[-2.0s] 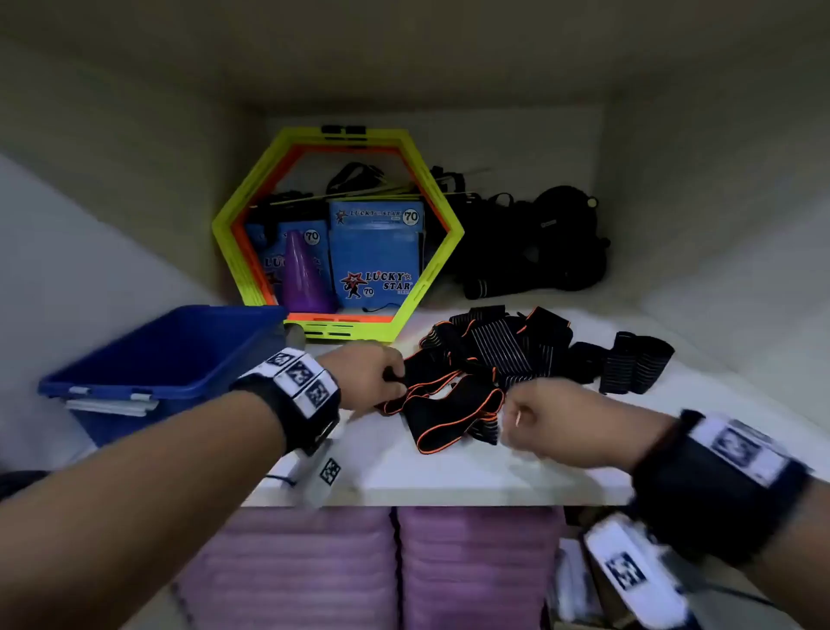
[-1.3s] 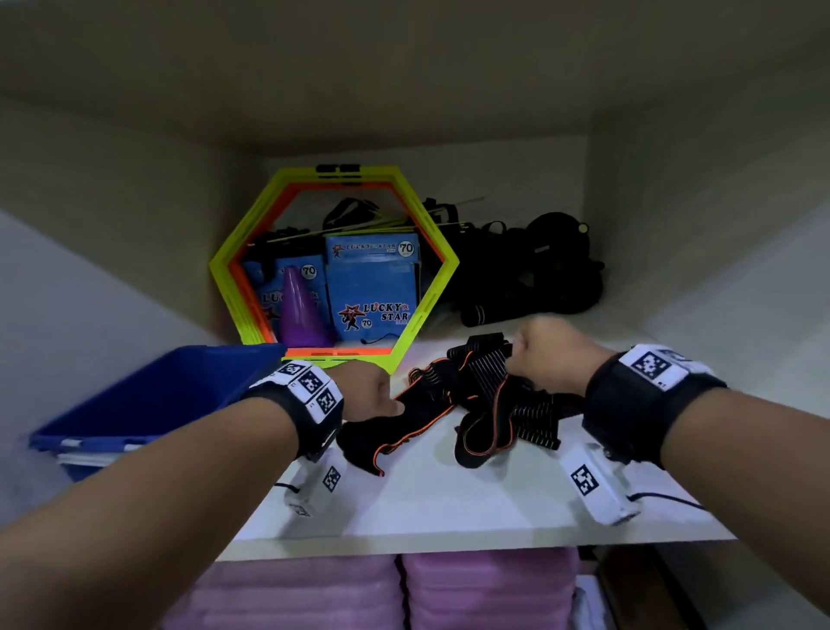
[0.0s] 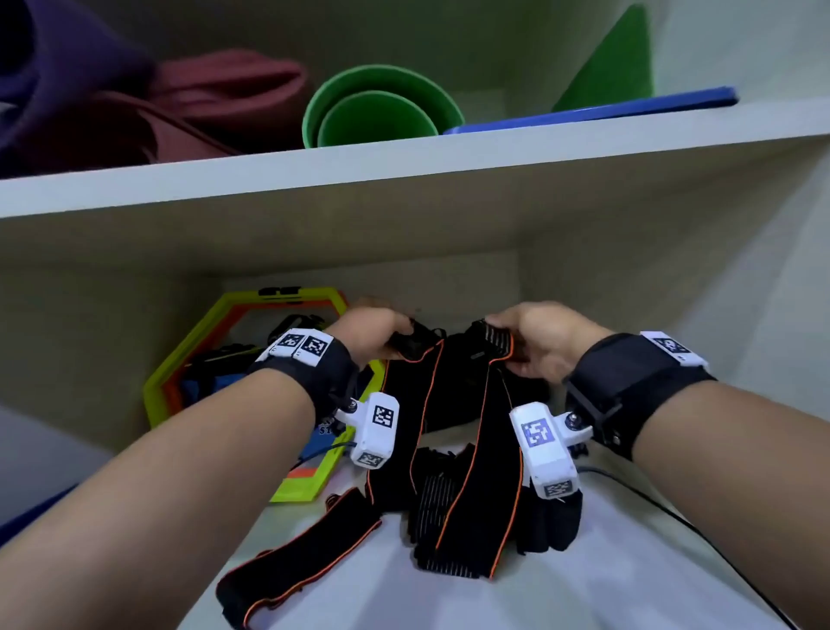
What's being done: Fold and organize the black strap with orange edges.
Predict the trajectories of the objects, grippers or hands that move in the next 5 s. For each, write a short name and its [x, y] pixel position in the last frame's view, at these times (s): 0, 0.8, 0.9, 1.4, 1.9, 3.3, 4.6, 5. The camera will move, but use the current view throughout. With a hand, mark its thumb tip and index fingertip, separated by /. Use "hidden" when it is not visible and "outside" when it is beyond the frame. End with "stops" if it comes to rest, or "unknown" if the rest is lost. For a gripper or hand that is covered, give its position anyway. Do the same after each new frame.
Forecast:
black strap with orange edges: [485, 455] [471, 503] [461, 508] [411, 501] [384, 464] [565, 485] [366, 513] [384, 557]
black strap with orange edges: [383, 481] [329, 547] [319, 550] [264, 581] [264, 581] [499, 466] [469, 491] [469, 491]
bunch of black straps with gray stripes: [447, 487] [434, 506] [421, 509] [293, 541] [293, 541] [494, 504] [534, 502] [534, 502]
left hand: [408, 329]/[413, 321] [423, 327]/[403, 350] [428, 331]/[410, 351] [417, 368]/[407, 331] [355, 344]/[356, 322] [533, 506]/[495, 473] [357, 435]/[369, 406] [375, 479]/[395, 469]
right hand: [489, 326]/[492, 325] [467, 370]/[471, 367] [459, 368]/[460, 367] [427, 345]/[416, 341] [383, 382]/[387, 340] [542, 402]/[528, 379] [382, 582]/[379, 548] [394, 602]/[396, 567]

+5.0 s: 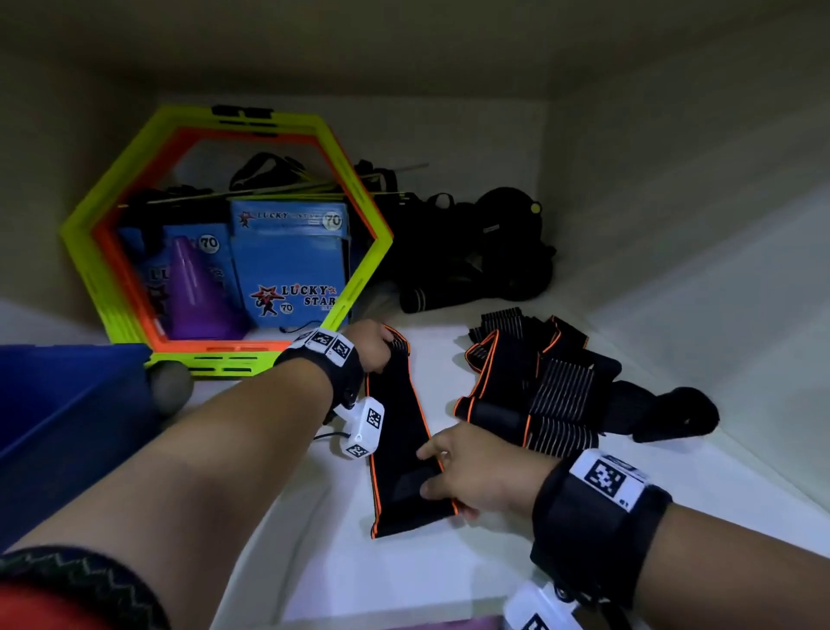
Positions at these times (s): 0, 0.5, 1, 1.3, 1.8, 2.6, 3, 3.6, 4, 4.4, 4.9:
left hand: [383, 358]/[405, 348] [356, 436]/[372, 448] [358, 545]/[372, 510] [390, 526]/[367, 534] [385, 531]/[370, 537] [392, 487]/[384, 491] [393, 537]/[384, 495] [384, 461]/[377, 464] [383, 471]/[371, 481] [377, 478]/[359, 498] [383, 454]/[368, 492]
right hand: [423, 489]/[419, 451] [454, 466]/[449, 464] [447, 534]/[423, 491] [422, 504]/[424, 500] [438, 516]/[433, 519] [425, 486]/[429, 481] [432, 520]/[422, 479] [435, 466]/[440, 468] [444, 491]/[440, 494] [438, 479]/[450, 479] [429, 460]/[444, 464]

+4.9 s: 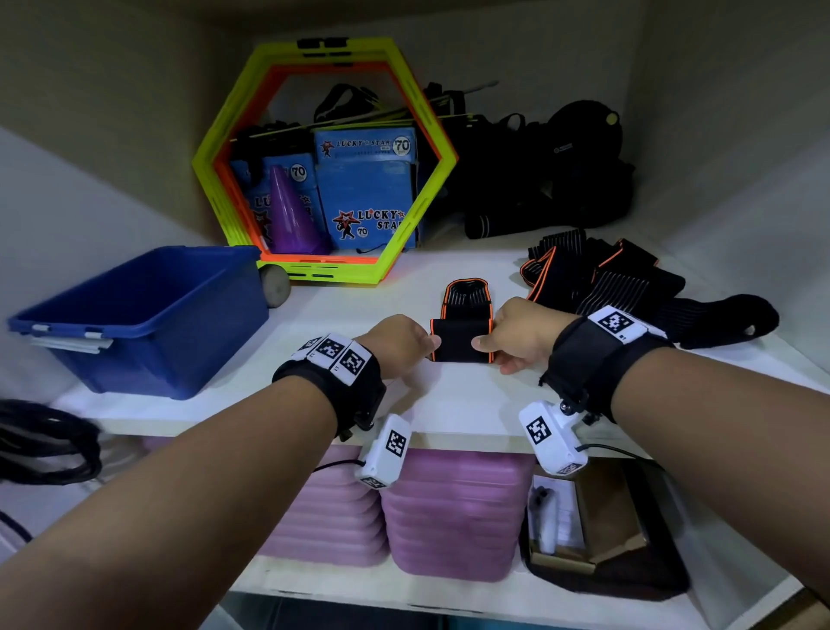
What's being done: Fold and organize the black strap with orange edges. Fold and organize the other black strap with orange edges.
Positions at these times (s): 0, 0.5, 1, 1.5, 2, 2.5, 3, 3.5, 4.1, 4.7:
black strap with orange edges: [463, 325] [454, 331] [454, 323] [457, 334] [447, 343] [398, 351] [178, 361] [227, 349] [290, 334] [290, 334]
left hand: [434, 335]/[422, 364] [440, 337]/[432, 364] [426, 359]/[442, 352] [444, 325]/[424, 344] [441, 336]/[423, 335] [398, 343]/[381, 355] [233, 369]/[231, 369] [368, 313]/[356, 307] [510, 303]/[522, 298] [462, 234]/[480, 231]
right hand: [473, 343]/[487, 349] [475, 337]/[495, 345] [453, 340]/[483, 353] [483, 326]/[496, 341] [481, 353]/[494, 347] [431, 365]/[436, 349] [264, 367]/[271, 361] [385, 324]/[396, 326] [565, 327]/[574, 321] [585, 190]/[598, 196]

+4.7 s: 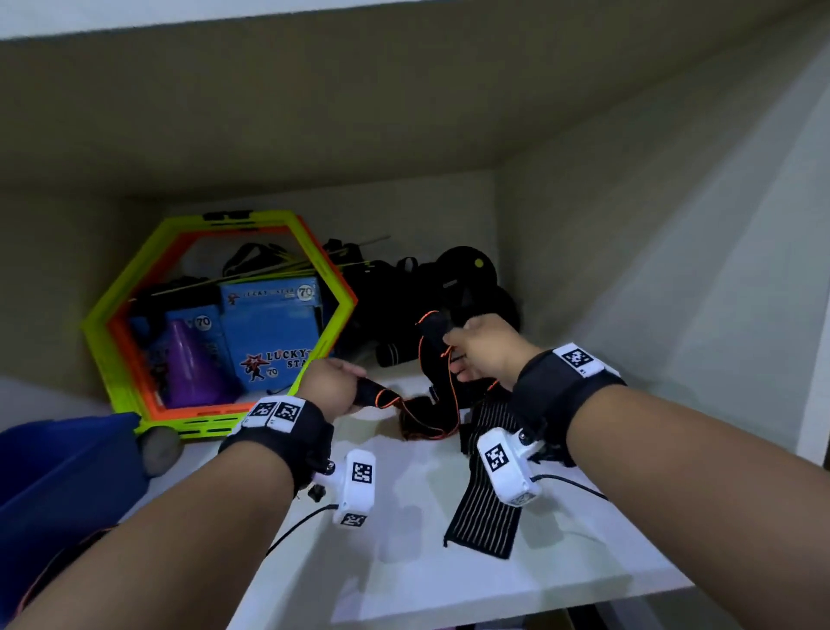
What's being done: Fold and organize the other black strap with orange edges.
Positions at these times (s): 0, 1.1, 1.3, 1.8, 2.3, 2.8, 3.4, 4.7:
black strap with orange edges: [428, 403] [357, 470] [364, 473] [339, 420] [334, 451] [335, 452] [304, 415] [327, 364]
left hand: [349, 380]/[363, 377] [316, 385]/[312, 398] [296, 405]/[293, 385] [277, 364]/[305, 354] [285, 389]/[315, 361] [279, 395]/[314, 353] [280, 302]/[273, 293] [299, 372]/[286, 330]
right hand: [445, 337]/[456, 341] [347, 364]/[376, 358] [371, 351]/[367, 348] [334, 358]/[325, 327] [324, 375]/[309, 370] [314, 365]/[323, 362] [305, 331]/[316, 320] [339, 370]/[354, 337]

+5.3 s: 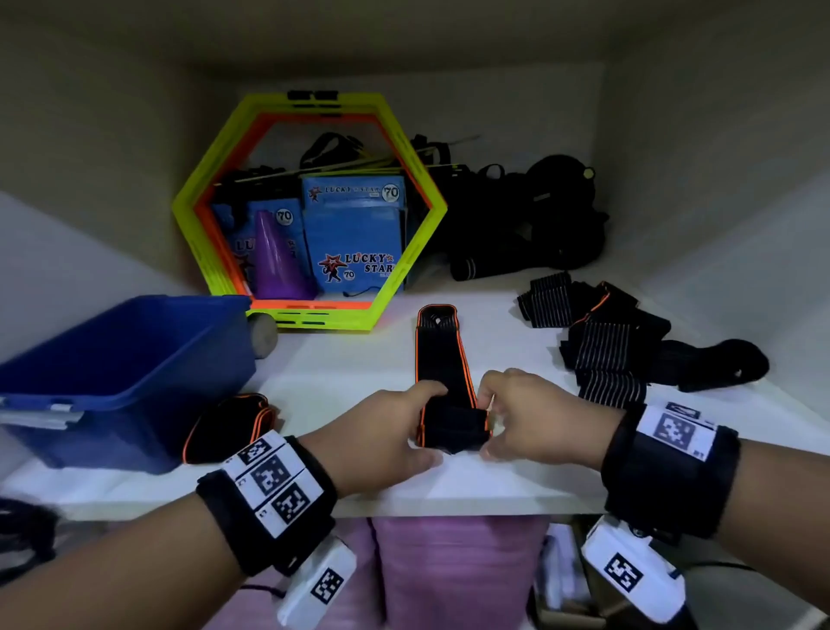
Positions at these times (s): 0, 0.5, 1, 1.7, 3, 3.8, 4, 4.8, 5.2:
black strap with orange edges: [446, 379] [442, 383] [446, 384] [448, 383] [450, 380] [454, 404] stops
left hand: [439, 452]/[448, 388] [444, 448]/[429, 412] [418, 378]/[414, 389] [424, 346]/[421, 358] [447, 446]/[449, 406] [448, 456]/[446, 436] [450, 457]/[452, 438] [450, 508]/[446, 455] [427, 460]/[439, 450]
right hand: [486, 456]/[482, 416] [479, 456]/[471, 409] [522, 416]/[483, 387] [502, 378]/[472, 363] [467, 447]/[466, 417] [474, 456]/[478, 469] [471, 453]/[478, 440] [473, 488]/[467, 450] [480, 454]/[474, 433]

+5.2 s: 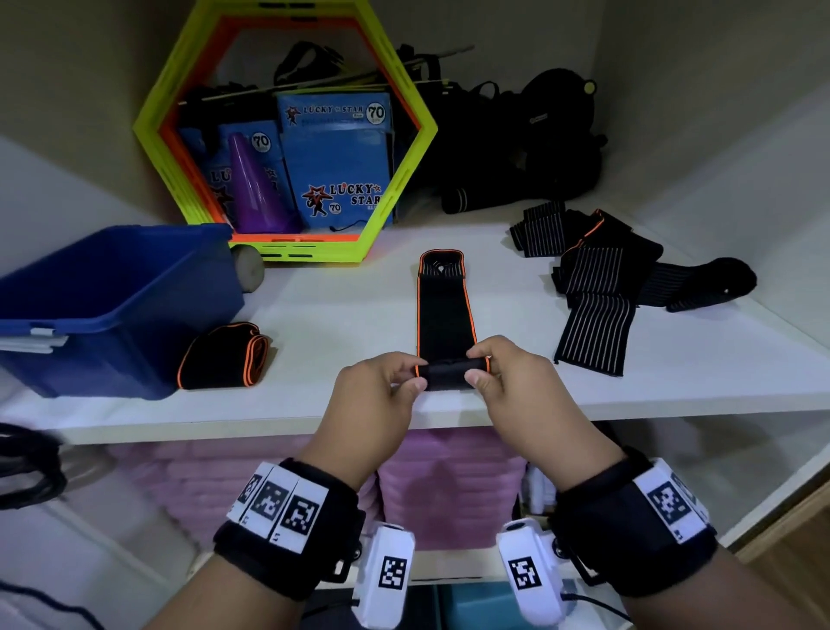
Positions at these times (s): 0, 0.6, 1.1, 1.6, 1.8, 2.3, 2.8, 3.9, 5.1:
black strap with orange edges: [446, 322] [443, 329] [445, 327] [455, 328] [456, 333] [447, 334] [448, 342] [458, 350] [305, 351]
left hand: [420, 377]/[432, 368] [429, 366]/[430, 362] [420, 400]/[440, 352] [426, 360]/[413, 351] [432, 357]/[420, 345] [437, 358]/[444, 364] [436, 367]/[435, 366] [430, 346]/[427, 351] [292, 382]/[285, 367]
right hand: [472, 370]/[467, 351] [477, 366]/[476, 356] [467, 393]/[470, 351] [468, 352]/[500, 385] [472, 354]/[505, 387] [460, 366]/[468, 362] [479, 393]/[465, 349] [474, 367]/[482, 339] [330, 370]/[325, 350]

